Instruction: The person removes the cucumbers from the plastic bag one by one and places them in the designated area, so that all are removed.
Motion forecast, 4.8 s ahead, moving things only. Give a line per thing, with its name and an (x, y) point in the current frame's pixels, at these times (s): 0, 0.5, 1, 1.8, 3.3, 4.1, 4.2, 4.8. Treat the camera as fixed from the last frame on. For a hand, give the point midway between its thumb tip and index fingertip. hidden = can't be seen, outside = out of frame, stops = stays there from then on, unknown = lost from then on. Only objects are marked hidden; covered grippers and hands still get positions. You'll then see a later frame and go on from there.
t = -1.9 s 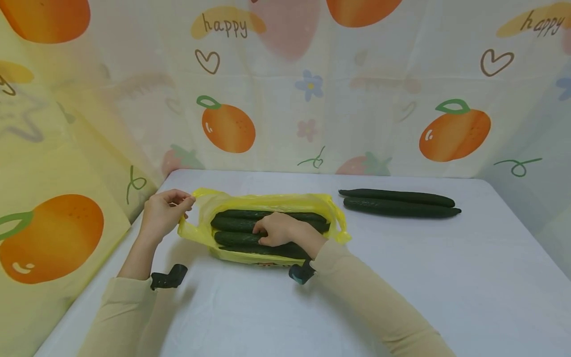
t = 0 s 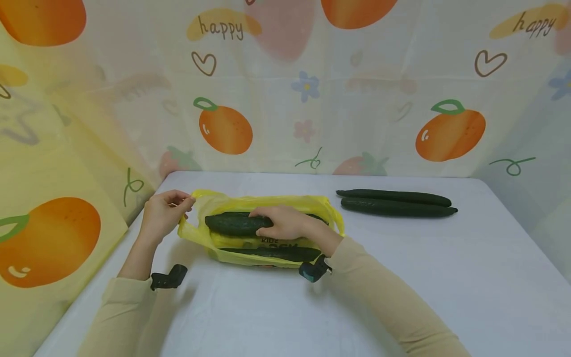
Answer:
dark green cucumber: (262, 227) (258, 219) (275, 212) (325, 203) (400, 207) (401, 218) stops
right hand: (247, 225) (244, 219) (260, 213) (308, 203) (377, 205) (380, 219) stops

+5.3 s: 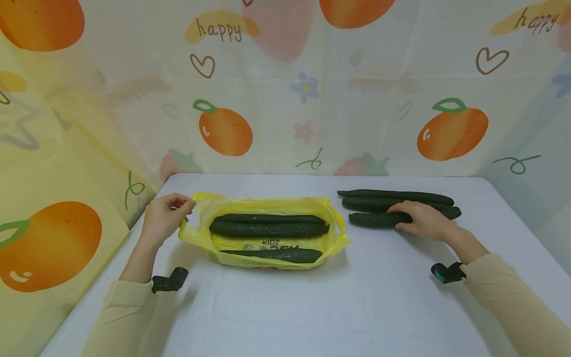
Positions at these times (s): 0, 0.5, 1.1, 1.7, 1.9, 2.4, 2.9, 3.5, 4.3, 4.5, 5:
right hand: (386, 218) (388, 219) (387, 216) (388, 213) (388, 211) (387, 203) (381, 192) (364, 182) (316, 181) (302, 185) (278, 193)

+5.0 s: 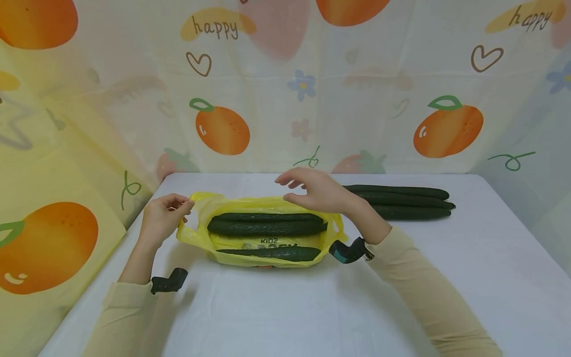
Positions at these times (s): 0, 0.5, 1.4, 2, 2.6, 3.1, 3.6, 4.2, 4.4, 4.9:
right hand: (276, 192) (263, 199) (258, 210) (259, 219) (257, 228) (257, 231) (257, 233) (256, 231) stops

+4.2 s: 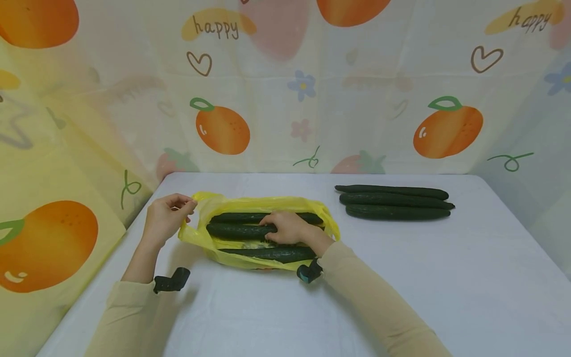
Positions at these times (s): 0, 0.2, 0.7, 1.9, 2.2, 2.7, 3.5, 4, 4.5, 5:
long dark green cucumber: (266, 233) (266, 232) (263, 227) (244, 219) (239, 216) (233, 217) (264, 211) (291, 206) (320, 198) (349, 193)
right hand: (256, 230) (256, 230) (257, 227) (243, 218) (240, 216) (235, 218) (264, 210) (288, 205) (316, 199) (345, 195)

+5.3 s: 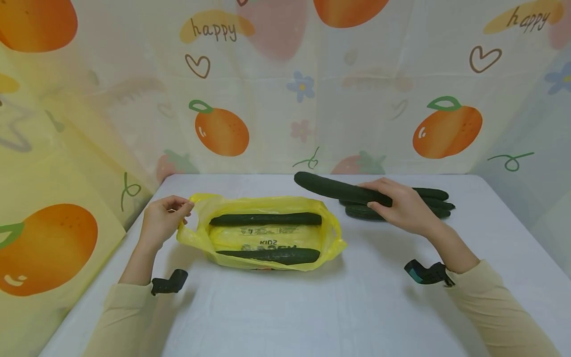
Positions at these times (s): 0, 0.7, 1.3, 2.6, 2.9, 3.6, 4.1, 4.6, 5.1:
long dark green cucumber: (366, 196) (398, 206) (409, 219) (411, 226) stops
right hand: (359, 197) (387, 206) (395, 221) (401, 225) (401, 224) (400, 224) (402, 224) (397, 217) (391, 209)

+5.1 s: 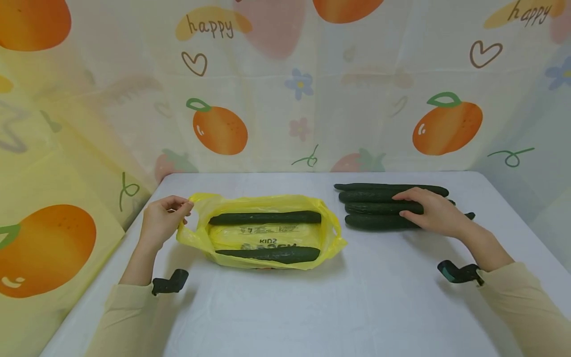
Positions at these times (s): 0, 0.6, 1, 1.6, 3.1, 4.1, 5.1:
right hand: (391, 207) (376, 198) (357, 199) (315, 202) (260, 234) (256, 253) (256, 255)

